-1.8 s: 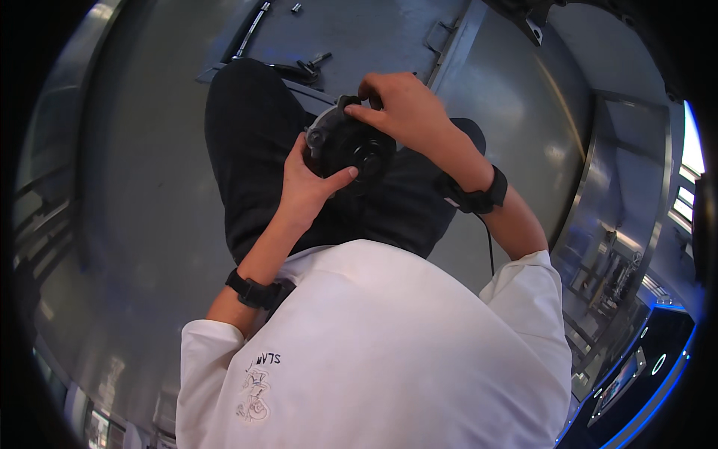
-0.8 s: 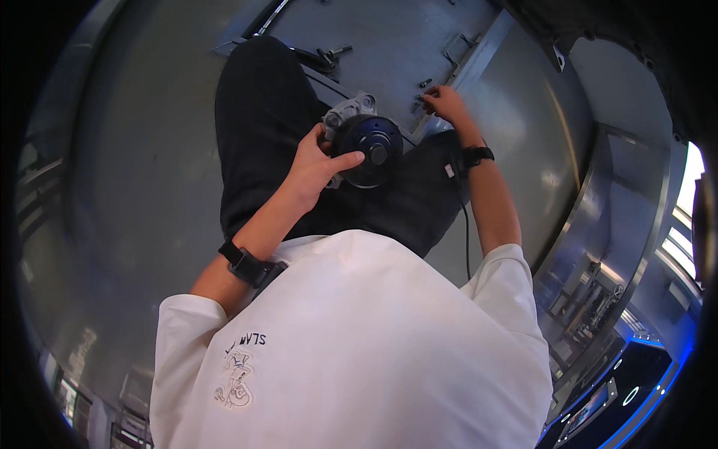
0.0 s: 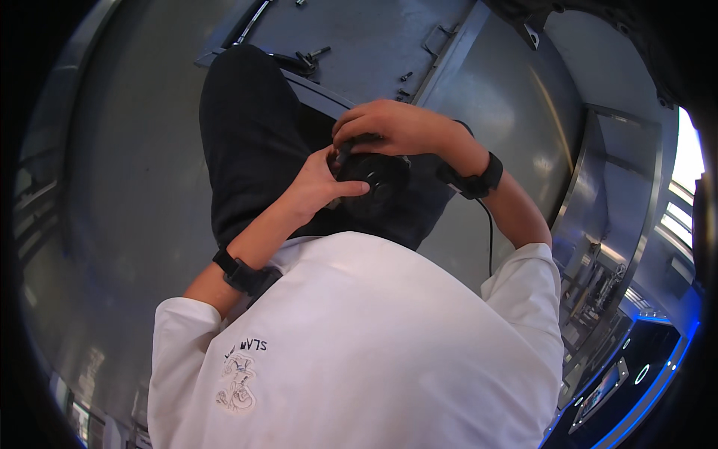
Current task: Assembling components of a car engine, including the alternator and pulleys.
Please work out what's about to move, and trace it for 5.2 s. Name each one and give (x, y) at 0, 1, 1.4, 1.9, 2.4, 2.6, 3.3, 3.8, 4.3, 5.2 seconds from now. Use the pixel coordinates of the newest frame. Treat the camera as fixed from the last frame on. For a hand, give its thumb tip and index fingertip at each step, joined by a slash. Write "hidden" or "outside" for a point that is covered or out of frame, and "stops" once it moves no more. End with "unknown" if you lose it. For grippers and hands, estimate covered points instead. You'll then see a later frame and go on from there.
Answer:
water pump with black pulley: (371, 177) (646, 102) hidden hidden hidden hidden hidden hidden hidden hidden
long hex-head bolt: hidden hidden hidden hidden hidden hidden (683, 137) hidden (681, 152) (690, 162)
left hand: (366, 189)/(360, 158) (646, 117)/(644, 55) unknown
right hand: (355, 150)/(337, 142) (644, 141)/(640, 117) (685, 167)/(678, 138) unknown

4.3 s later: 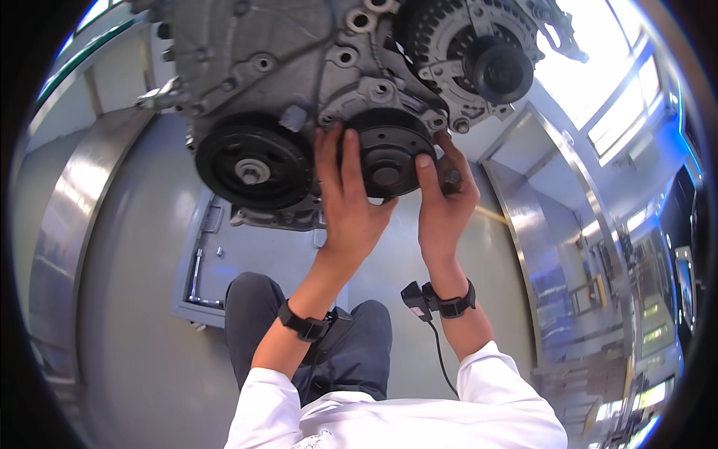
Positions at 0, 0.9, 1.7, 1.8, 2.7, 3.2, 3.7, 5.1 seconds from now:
long hex-head bolt: (452, 177) (458, 175) (423, 98) (413, 95) (392, 82) (389, 88) stops
left hand: (389, 190)/(352, 129) (393, 180)/(357, 121) (391, 182)/(362, 116) (390, 181)/(364, 115) (385, 180)/(372, 118) (383, 180)/(374, 120) stops
right hand: (419, 157)/(436, 136) (426, 163)/(443, 136) (421, 106)/(431, 92) (407, 104)/(417, 90) (393, 91)/(415, 85) (392, 96)/(408, 86) (395, 94)/(412, 80) (402, 91)/(408, 80)

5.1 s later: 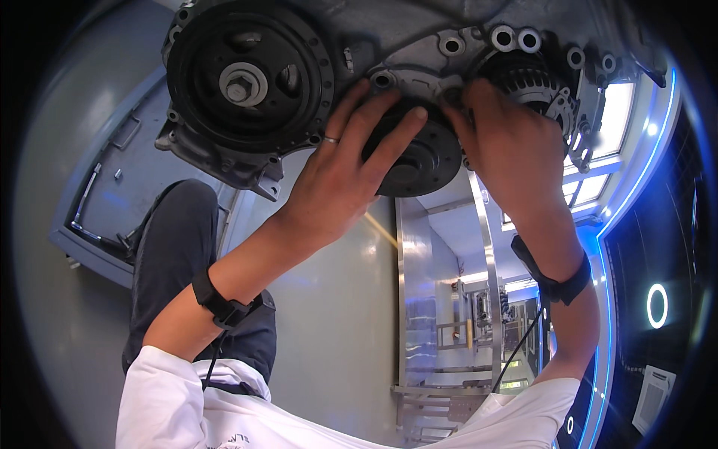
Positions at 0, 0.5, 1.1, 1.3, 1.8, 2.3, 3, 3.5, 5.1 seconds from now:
water pump with black pulley: (412, 141) (412, 146) (411, 142) (412, 142) (412, 141) (410, 141) (403, 141) (395, 145) (402, 149)
left hand: (369, 166)/(424, 114) (366, 169)/(425, 117) (368, 165)/(425, 114) (370, 169)/(424, 114) (368, 162)/(426, 114) (369, 165)/(426, 114) (367, 177)/(407, 105) (362, 180)/(394, 99) (372, 181)/(402, 103)
right hand: (455, 105)/(472, 102) (452, 108)/(464, 100) (460, 104)/(462, 92) (458, 103)/(462, 93) (454, 103)/(460, 89) (460, 102)/(460, 89) (455, 113)/(459, 97) (447, 115)/(454, 102) (461, 122)/(466, 107)

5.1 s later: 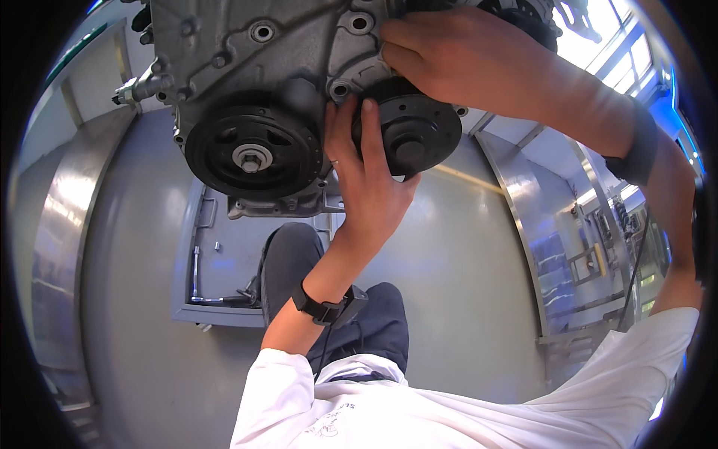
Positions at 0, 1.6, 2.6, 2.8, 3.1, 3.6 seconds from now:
long hex-head bolt: hidden hidden (433, 212) (486, 131) (441, 82) (441, 90)
left hand: (409, 160)/(367, 95) (348, 187)/(341, 141) (372, 178)/(355, 142) (363, 169)/(354, 146) (354, 165)/(346, 154) (355, 158)/(353, 161)
right hand: (432, 72)/(425, 57) (322, 270)/(321, 266) (431, 227)/(443, 214) (472, 151)/(490, 137) (441, 97)/(458, 80) (439, 103)/(456, 86)

